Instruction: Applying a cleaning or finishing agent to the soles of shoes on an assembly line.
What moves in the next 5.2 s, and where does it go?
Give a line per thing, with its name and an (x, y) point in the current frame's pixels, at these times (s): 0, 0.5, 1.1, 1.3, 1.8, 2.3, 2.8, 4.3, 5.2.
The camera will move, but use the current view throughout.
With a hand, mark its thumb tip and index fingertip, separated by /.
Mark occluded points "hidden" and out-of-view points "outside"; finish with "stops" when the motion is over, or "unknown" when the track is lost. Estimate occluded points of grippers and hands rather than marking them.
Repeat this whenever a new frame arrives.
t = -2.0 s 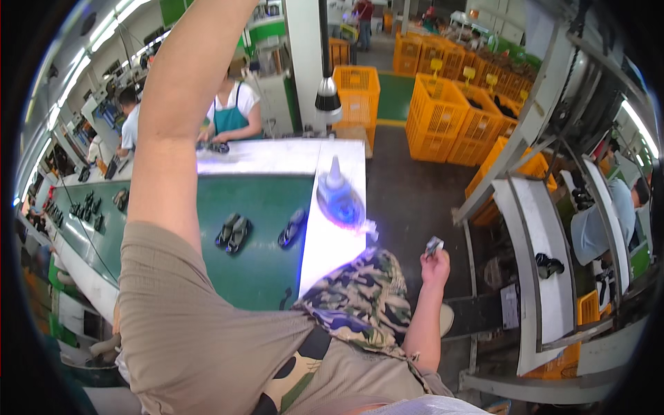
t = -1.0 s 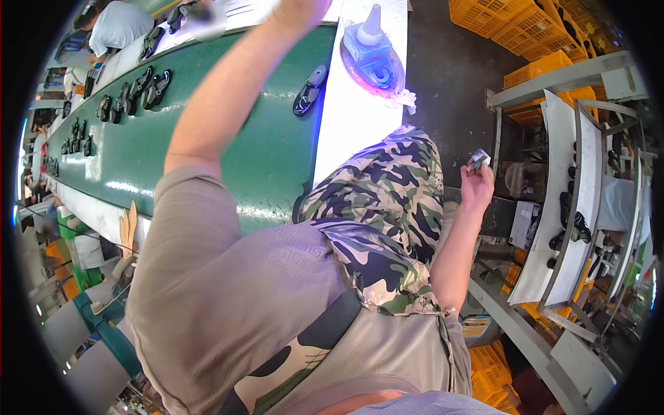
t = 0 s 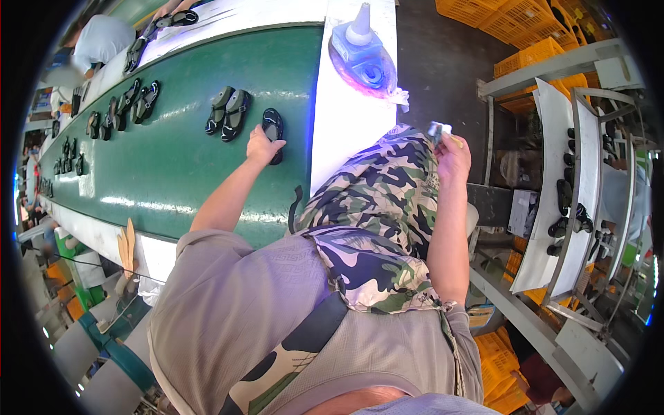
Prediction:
small cloth-wrapped brush: (440, 132) (430, 127) (387, 85) (380, 90) (397, 87) (391, 84) (385, 108) (470, 178) (468, 173)
black and olive wedge sandal: (273, 133) (296, 110) (332, 119) (334, 114) (345, 104) (338, 109) (341, 96) (618, 201) (614, 194)
left hand: (282, 145)/(261, 128) (302, 121)/(300, 103) (333, 109)/(338, 90) (336, 105)/(342, 85) (334, 124)/(344, 93) (340, 136)/(348, 112) (346, 107)/(351, 93) (619, 198)/(632, 177) (604, 223)/(610, 208)
right hand: (446, 133)/(451, 134) (433, 125)/(439, 128) (385, 81)/(395, 77) (380, 89)/(389, 84) (394, 87)/(405, 82) (388, 87)/(403, 86) (385, 114)/(397, 109) (471, 179)/(470, 181) (469, 175)/(468, 178)

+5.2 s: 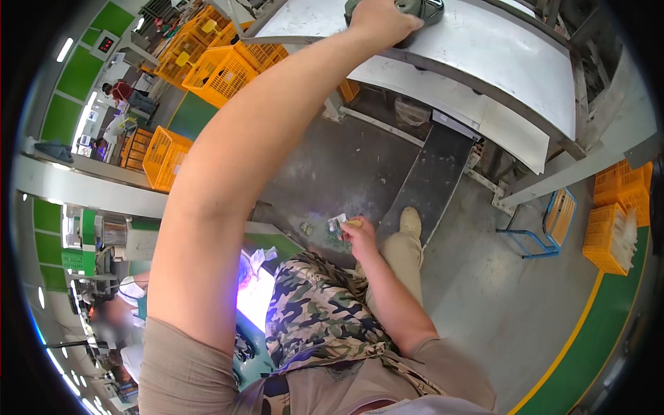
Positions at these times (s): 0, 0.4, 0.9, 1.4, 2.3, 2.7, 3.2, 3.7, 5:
small cloth-wrapped brush: (341, 223) (354, 226) (354, 216) (310, 228) (230, 283) (224, 296) (208, 298) (216, 302) (256, 279)
black and olive wedge sandal: hidden hidden (233, 340) (242, 338) (189, 357) (191, 356) (202, 346) (201, 351) (206, 318)
left hand: (417, 28)/(395, 14) (354, 196)/(335, 158) (248, 343)/(241, 334) (250, 336)/(247, 327) (232, 324)/(212, 316) (233, 321)/(213, 311) (245, 332)/(236, 318) (238, 330)/(242, 314) (224, 302)/(225, 282)
right hand: (343, 224)/(349, 223) (353, 217)/(355, 215) (357, 213)/(356, 213) (313, 225)/(314, 225) (230, 286)/(230, 278) (222, 297)/(223, 290) (209, 300)/(209, 293) (220, 304)/(219, 298) (255, 280)/(259, 273)

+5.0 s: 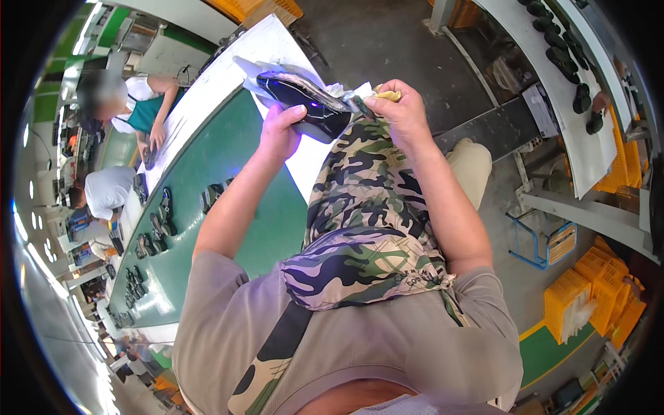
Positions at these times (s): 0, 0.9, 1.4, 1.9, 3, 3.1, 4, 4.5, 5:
small cloth-wrapped brush: (368, 101) (463, 101) (446, 116) (453, 121) (308, 91) (305, 93) (308, 83) (325, 85) (273, 93)
black and olive wedge sandal: (194, 203) (194, 203) (194, 203) (194, 203) (241, 206) (244, 208) (216, 184) (159, 171) (128, 192)
right hand: (368, 100)/(377, 95) (466, 103)/(468, 104) (448, 117)/(452, 119) (455, 115)/(454, 118) (310, 85)/(312, 84) (307, 87)/(309, 87) (309, 83)/(313, 82) (328, 80)/(334, 77) (272, 91)/(277, 83)

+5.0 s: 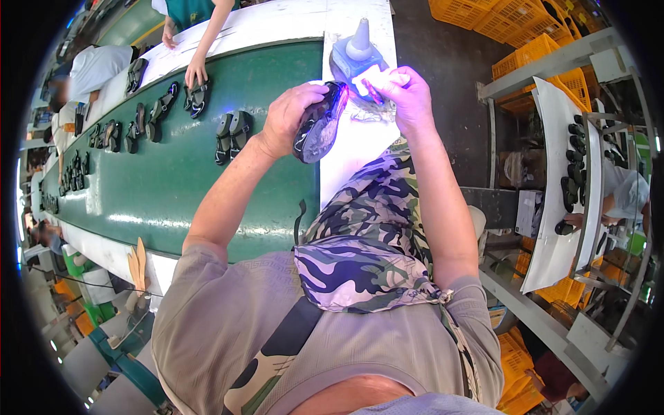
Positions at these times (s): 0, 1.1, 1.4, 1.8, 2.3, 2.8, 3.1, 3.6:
small cloth-wrapped brush: (378, 85) (371, 96) (372, 87) (365, 87) (361, 99) (371, 116) (395, 124) (446, 135)
black and olive wedge sandal: (321, 122) (335, 123) (335, 124) (326, 139) (330, 136) (343, 126) (364, 127) (412, 131)
left hand: (324, 117)/(321, 96) (327, 118)/(335, 91) (325, 138)/(332, 103) (325, 159)/(334, 121) (327, 132)/(342, 114) (332, 107)/(344, 106) (345, 103)/(359, 109) (375, 98)/(394, 103)
right hand: (379, 83)/(389, 80) (373, 95)/(381, 88) (371, 91)/(375, 78) (366, 90)/(372, 81) (360, 104)/(374, 100) (370, 120)/(382, 114) (396, 130)/(407, 125) (446, 143)/(457, 143)

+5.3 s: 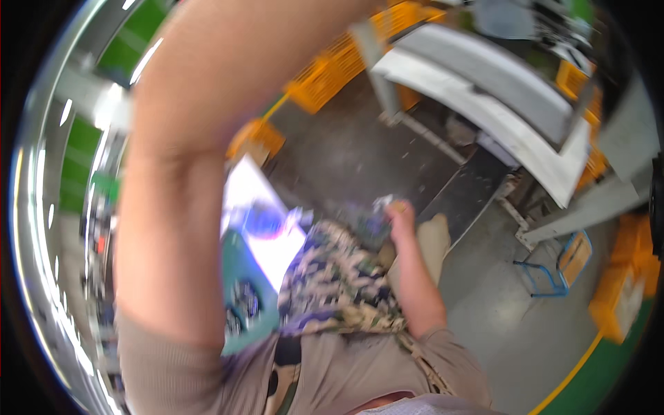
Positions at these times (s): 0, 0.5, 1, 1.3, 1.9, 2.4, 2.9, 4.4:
small cloth-wrapped brush: (386, 204) (398, 207) (381, 205) (375, 202) (270, 221) (259, 226) (249, 224) (289, 228)
black and olive wedge sandal: (245, 286) (245, 286) (266, 286) (257, 280) (236, 253) (247, 261) (259, 245) (275, 235)
right hand: (386, 207)/(392, 203) (401, 205)/(401, 206) (383, 203)/(384, 202) (377, 199)/(381, 198) (269, 223)/(272, 216) (257, 224)/(260, 217) (246, 226)/(250, 218) (293, 231)/(298, 224)

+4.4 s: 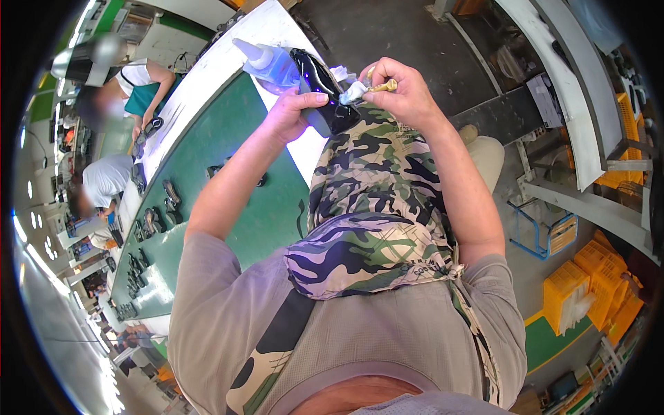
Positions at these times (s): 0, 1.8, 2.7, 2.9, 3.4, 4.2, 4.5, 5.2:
small cloth-wrapped brush: (363, 91) (457, 84) (457, 99) (459, 92) (374, 61) (283, 69) (281, 85) (289, 83)
black and olive wedge sandal: (323, 95) (561, 14) hidden hidden hidden hidden hidden hidden
black and olive wedge sandal: hidden hidden (251, 165) (249, 164) (202, 142) (168, 172) (190, 158) (224, 139)
left hand: (326, 98)/(333, 84) (567, 20)/(564, 8) (256, 168)/(261, 157) (255, 161)/(259, 154) (241, 126)/(243, 116) (257, 124)/(246, 112) (259, 119)/(252, 104) (281, 133)/(273, 106)
right hand: (368, 97)/(381, 90) (458, 89)/(462, 90) (463, 99)/(462, 100) (464, 90)/(465, 92) (377, 60)/(383, 57) (283, 69)/(287, 60) (281, 86)/(287, 76) (287, 87)/(296, 77)

